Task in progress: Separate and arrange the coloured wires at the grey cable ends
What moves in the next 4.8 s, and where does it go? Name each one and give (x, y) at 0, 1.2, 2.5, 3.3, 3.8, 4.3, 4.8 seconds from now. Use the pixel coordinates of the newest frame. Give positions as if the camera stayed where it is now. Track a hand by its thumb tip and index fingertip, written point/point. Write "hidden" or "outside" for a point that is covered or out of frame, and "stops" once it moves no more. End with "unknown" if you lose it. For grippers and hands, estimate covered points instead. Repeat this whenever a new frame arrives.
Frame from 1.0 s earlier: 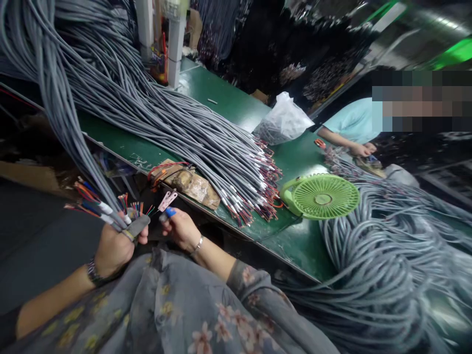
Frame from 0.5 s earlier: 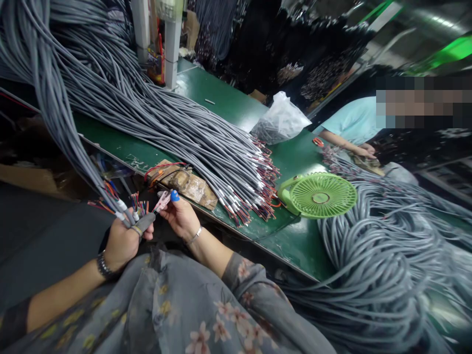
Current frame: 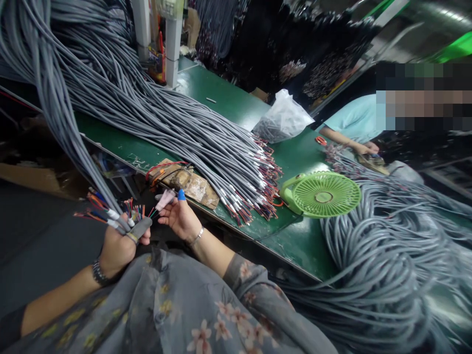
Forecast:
bunch of grey cables with coloured wire ends: (97, 183) (95, 181) (90, 198) (96, 187) (94, 183) stops
left hand: (154, 222)/(145, 226) (152, 217)/(143, 224) (160, 244)/(150, 253) (161, 241)/(154, 240) (150, 230)/(143, 238) (154, 232)/(149, 243) (155, 231)/(149, 241)
right hand: (171, 184)/(162, 201) (174, 186)/(165, 202) (148, 230)/(160, 229) (142, 233)/(155, 228) (145, 229)/(155, 226) (144, 225)/(154, 224) (143, 221)/(155, 222)

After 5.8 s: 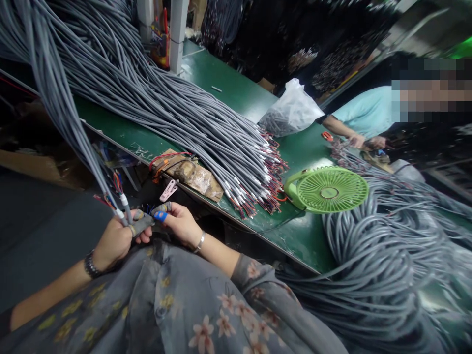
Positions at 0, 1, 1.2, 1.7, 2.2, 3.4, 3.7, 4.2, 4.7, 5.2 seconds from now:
left hand: (156, 220)/(148, 230) (153, 219)/(146, 225) (154, 217)/(146, 225) (152, 219)/(146, 225) (149, 217)/(143, 221) (148, 217)/(141, 221) (150, 216)/(142, 221) (162, 217)/(151, 220) (166, 215)/(154, 219) (164, 217)/(151, 222)
right hand: (148, 217)/(157, 215) (145, 225)/(156, 223) (148, 217)/(158, 216) (149, 212)/(159, 215) (144, 220)/(156, 221) (151, 213)/(156, 214) (173, 187)/(170, 202) (174, 178)/(163, 194) (176, 173)/(163, 190) (171, 183)/(165, 194)

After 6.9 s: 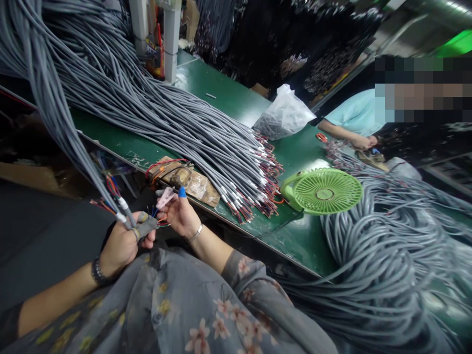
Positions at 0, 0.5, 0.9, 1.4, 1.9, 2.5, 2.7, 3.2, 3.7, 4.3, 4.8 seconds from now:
left hand: (160, 224)/(152, 231) (160, 218)/(150, 223) (158, 218)/(151, 222) (157, 222)/(146, 227) (160, 217)/(149, 223) (155, 221)/(146, 226) (157, 219)/(148, 223) (159, 215)/(149, 221) (155, 221)/(145, 224) (159, 214)/(150, 218) (158, 214)/(149, 219)
right hand: (171, 181)/(161, 197) (167, 186)/(162, 199) (166, 182)/(160, 196) (166, 187)/(160, 196) (169, 184)/(158, 196) (166, 186)/(159, 197) (165, 191)/(160, 199) (170, 182)/(158, 193) stops

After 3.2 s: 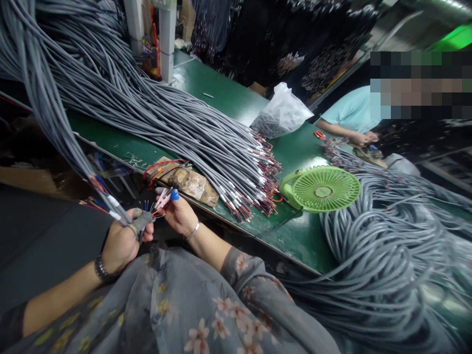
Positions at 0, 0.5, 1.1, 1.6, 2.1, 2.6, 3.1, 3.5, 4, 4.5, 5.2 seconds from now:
left hand: (157, 216)/(148, 222) (153, 222)/(144, 225) (157, 215)/(149, 219) (157, 215)/(147, 220) (156, 219)/(145, 224) (163, 231)/(152, 238) (158, 223)/(148, 231) (165, 218)/(155, 226) (158, 224)/(150, 229) (160, 215)/(151, 223) (160, 225)/(149, 232)
right hand: (169, 183)/(157, 194) (166, 187)/(160, 197) (169, 186)/(158, 200) (166, 185)/(161, 196) (161, 195)/(155, 207) (145, 224)/(154, 221) (163, 199)/(161, 212) (168, 184)/(158, 196) (166, 187)/(161, 199) (168, 191)/(166, 202) (160, 195)/(156, 211)

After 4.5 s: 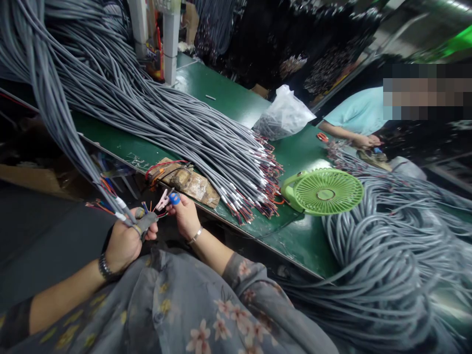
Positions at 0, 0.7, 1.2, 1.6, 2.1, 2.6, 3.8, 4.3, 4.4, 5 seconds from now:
left hand: (161, 216)/(152, 223) (161, 226)/(150, 232) (162, 226)/(153, 234) (162, 229)/(155, 233) (158, 227)/(151, 234) (156, 224)/(151, 233) (156, 225)/(149, 231) (154, 227)/(148, 231) (153, 225)/(148, 229) (162, 221)/(151, 227)
right hand: (169, 192)/(167, 203) (161, 195)/(157, 212) (158, 219)/(160, 219) (151, 220)/(161, 221) (149, 220)/(155, 220) (145, 221)/(157, 222) (163, 207)/(165, 214) (167, 199)/(171, 210) (172, 190)/(168, 207) (171, 184)/(162, 200)

